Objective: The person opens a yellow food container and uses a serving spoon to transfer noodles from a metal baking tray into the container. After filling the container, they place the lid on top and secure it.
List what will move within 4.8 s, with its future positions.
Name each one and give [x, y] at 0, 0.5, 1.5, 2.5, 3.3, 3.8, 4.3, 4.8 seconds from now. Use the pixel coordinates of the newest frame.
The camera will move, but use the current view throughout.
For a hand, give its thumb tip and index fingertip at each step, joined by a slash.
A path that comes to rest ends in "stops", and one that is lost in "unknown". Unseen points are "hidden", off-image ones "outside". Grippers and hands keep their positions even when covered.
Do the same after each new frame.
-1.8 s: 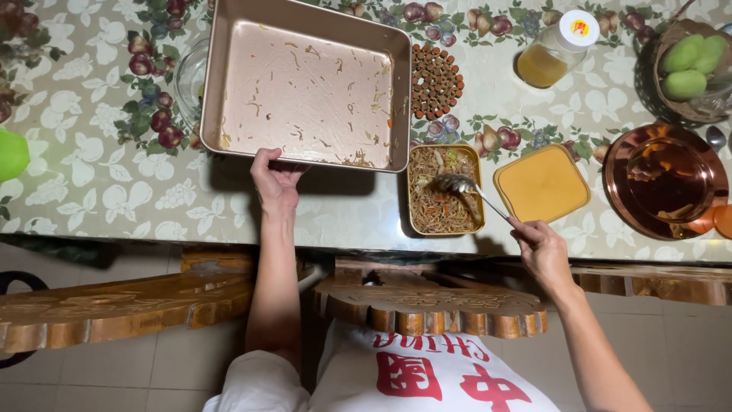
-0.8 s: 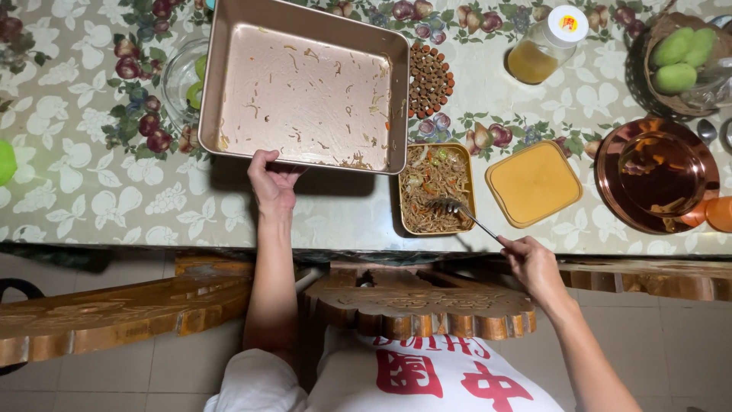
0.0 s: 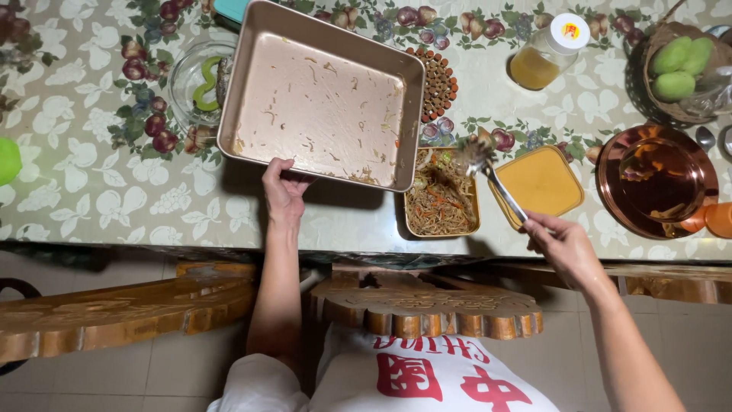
rose-gold metal baking tray: [323, 98] [400, 140] [286, 162] [439, 71] [442, 72] [432, 73] stops
metal pasta serving spoon: [499, 188] [394, 157] [423, 111] stops
yellow lid with ice cream label: [538, 187] [538, 187] [538, 187] [531, 186] [538, 165] [515, 180] [493, 180] [446, 171]
left hand: [288, 166]/[290, 165] [339, 175]/[347, 173] [265, 233]/[266, 234] [397, 105]/[396, 111] [411, 115]/[409, 120] [390, 208]/[392, 202] [397, 216]/[396, 211] [403, 215]/[403, 212]
right hand: [525, 224]/[519, 214] [425, 187]/[417, 167] [544, 182]/[545, 176] [529, 232]/[539, 243] [531, 209]/[547, 197] [515, 217]/[527, 201] [490, 214]/[502, 196] [426, 216]/[433, 192]

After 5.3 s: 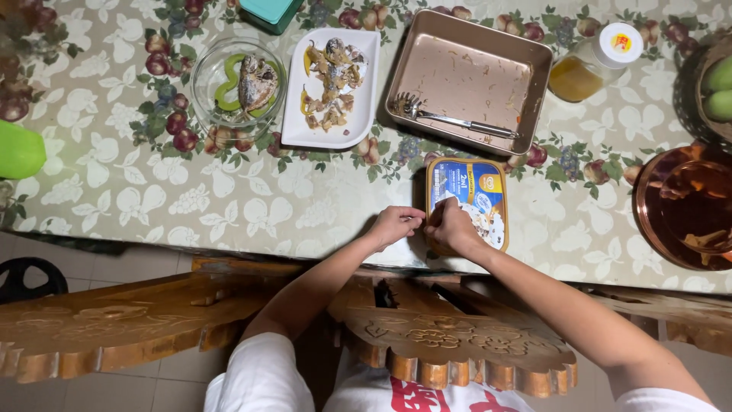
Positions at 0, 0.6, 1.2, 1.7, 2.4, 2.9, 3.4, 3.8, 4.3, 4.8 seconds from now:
yellow lid with ice cream label: [468, 205] [459, 207] [455, 204] [455, 206] [454, 201] [457, 198] [460, 201] [458, 200] [456, 194] [456, 209]
left hand: [420, 221]/[425, 215] [428, 218]/[418, 213] [425, 218]/[414, 213] [426, 222]/[411, 203] [426, 223]/[417, 161] [427, 222]/[428, 150] [441, 199]/[426, 152] [433, 163]/[425, 159] [447, 221]/[419, 186] [440, 253]/[414, 212]
right hand: [427, 231]/[440, 210] [489, 201]/[492, 185] [470, 207]/[481, 184] [463, 208]/[481, 184] [480, 153]/[477, 156] [479, 154]/[474, 157] [458, 156]/[453, 159] [440, 151]/[439, 158] [480, 182]/[496, 169] [477, 249]/[487, 237]

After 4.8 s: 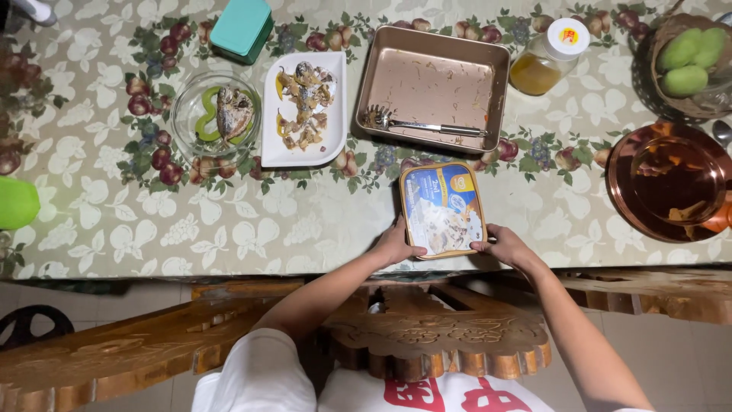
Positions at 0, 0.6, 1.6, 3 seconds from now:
yellow food container: [443, 211] [454, 198] outside [457, 224]
yellow lid with ice cream label: [443, 208] [452, 196] outside [452, 220]
left hand: [431, 252]/[403, 216] [427, 226]/[416, 191] outside/[723, 197] [432, 209]/[415, 204]
right hand: [468, 245]/[477, 232] [477, 235]/[479, 238] outside [477, 254]/[480, 230]

